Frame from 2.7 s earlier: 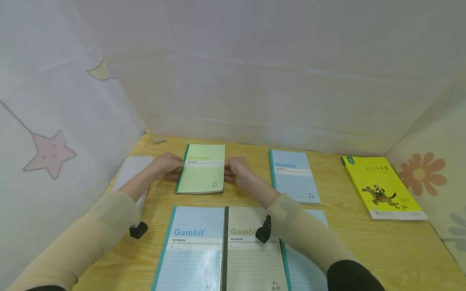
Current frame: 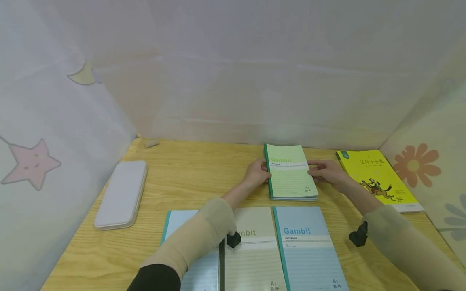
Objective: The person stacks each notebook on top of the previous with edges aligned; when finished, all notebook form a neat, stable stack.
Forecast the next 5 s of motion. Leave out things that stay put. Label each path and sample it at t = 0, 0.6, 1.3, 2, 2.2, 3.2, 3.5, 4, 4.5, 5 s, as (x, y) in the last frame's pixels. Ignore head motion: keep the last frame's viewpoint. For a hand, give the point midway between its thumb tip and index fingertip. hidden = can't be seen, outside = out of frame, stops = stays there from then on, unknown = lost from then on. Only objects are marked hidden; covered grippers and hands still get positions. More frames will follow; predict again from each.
light blue Gambit notebook: (308, 247) (308, 247) (308, 247) (308, 247) (308, 247) (308, 247) (308, 247) (309, 248) (312, 245) (314, 231)
left hand: (262, 167) (263, 176) (264, 174) (262, 169) (263, 171) (264, 197) (267, 201) (274, 201) (275, 214) (273, 205)
right hand: (300, 167) (300, 169) (300, 170) (299, 171) (299, 171) (322, 190) (320, 198) (318, 205) (315, 210) (315, 197)

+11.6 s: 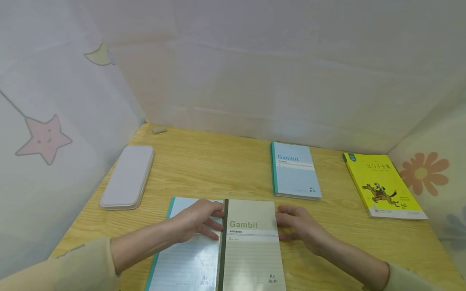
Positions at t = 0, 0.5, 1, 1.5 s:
beige Gambit notebook: (250, 243) (252, 244) (257, 237) (269, 206)
left hand: (220, 213) (220, 210) (225, 208) (234, 188)
right hand: (271, 213) (269, 214) (271, 212) (283, 186)

